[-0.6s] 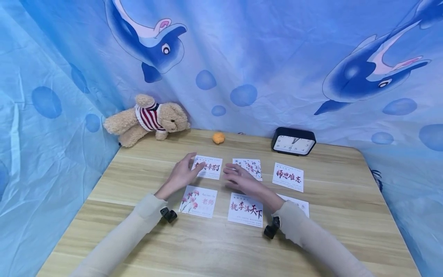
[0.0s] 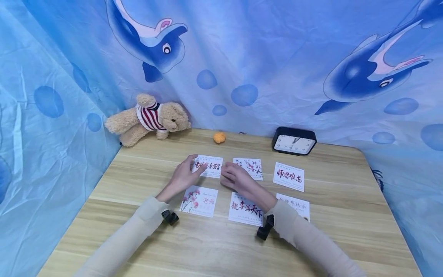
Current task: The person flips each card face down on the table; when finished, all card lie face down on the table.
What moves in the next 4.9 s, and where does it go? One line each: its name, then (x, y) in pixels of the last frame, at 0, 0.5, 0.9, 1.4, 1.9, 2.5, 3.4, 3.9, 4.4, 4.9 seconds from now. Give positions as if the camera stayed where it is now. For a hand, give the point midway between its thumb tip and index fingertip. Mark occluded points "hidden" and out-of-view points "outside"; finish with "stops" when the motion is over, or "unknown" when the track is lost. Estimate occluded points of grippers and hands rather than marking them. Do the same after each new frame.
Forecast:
left hand: (197, 160) (204, 167) (207, 165) (211, 163) (206, 160) (195, 161) (192, 168) (194, 169) (194, 169) (198, 164)
right hand: (221, 167) (222, 161) (221, 157) (215, 159) (210, 161) (218, 163) (221, 166) (220, 166) (220, 165) (236, 156)

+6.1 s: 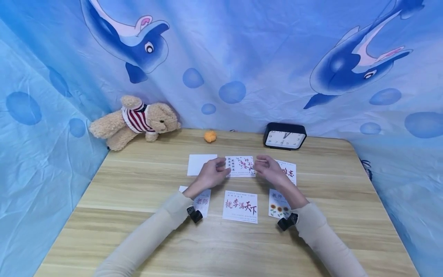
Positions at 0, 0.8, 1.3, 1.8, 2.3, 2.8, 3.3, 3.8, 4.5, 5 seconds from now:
left hand: (224, 165) (225, 166) (226, 166) (232, 167) (233, 163) (235, 159) (227, 157) (222, 161) (222, 167) (220, 171)
right hand: (252, 162) (254, 161) (255, 160) (253, 156) (245, 157) (236, 160) (238, 160) (247, 161) stops

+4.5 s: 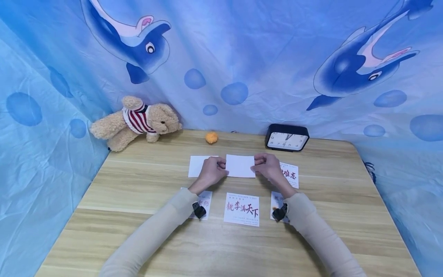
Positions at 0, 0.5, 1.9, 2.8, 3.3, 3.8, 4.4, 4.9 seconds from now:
white card with red calligraphy (师恩难忘): (285, 175) (285, 175) (285, 175) (284, 173) (285, 174) (286, 169) (284, 164) (281, 162)
left hand: (223, 168) (221, 173) (264, 172) (273, 173) (275, 176) (280, 175) (282, 168) (279, 163)
right hand: (250, 164) (250, 164) (293, 169) (297, 173) (301, 171) (298, 163) (285, 165) (282, 162)

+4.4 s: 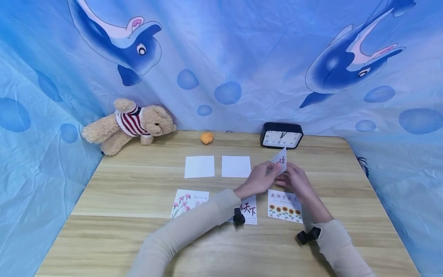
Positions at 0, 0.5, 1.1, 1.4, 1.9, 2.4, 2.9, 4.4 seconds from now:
white card with red calligraphy (师恩难忘): (280, 162) (277, 160) (277, 160) (278, 162) (276, 166) (274, 168) stops
left hand: (277, 166) (275, 162) (264, 158) (262, 161) (259, 166) (258, 172) (257, 173) (200, 173)
right hand: (280, 164) (278, 160) (284, 163) (288, 167) (287, 169) (284, 171) (284, 170) (234, 184)

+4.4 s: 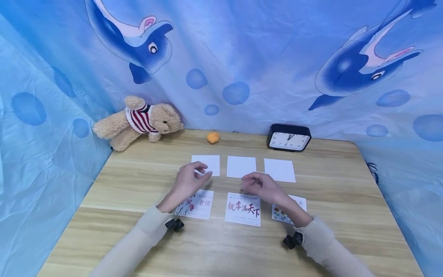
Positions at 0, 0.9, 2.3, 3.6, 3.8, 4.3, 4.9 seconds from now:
white card with pink carnations: (195, 203) (195, 203) (197, 201) (205, 200) (203, 201) (205, 197) (204, 194)
left hand: (206, 172) (179, 191) (188, 201) (201, 196) (198, 195) (193, 194) (184, 190)
right hand: (239, 184) (212, 198) (211, 193) (201, 200) (201, 198) (206, 193) (215, 188)

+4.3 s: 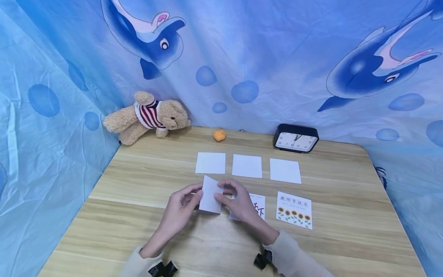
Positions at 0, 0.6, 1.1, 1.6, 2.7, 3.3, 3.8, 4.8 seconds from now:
left hand: (199, 190) (190, 186) (189, 190) (188, 193) (194, 191) (224, 204) (232, 209) (235, 210)
right hand: (212, 191) (221, 185) (221, 186) (219, 189) (237, 182) (259, 193) (264, 205) (266, 209)

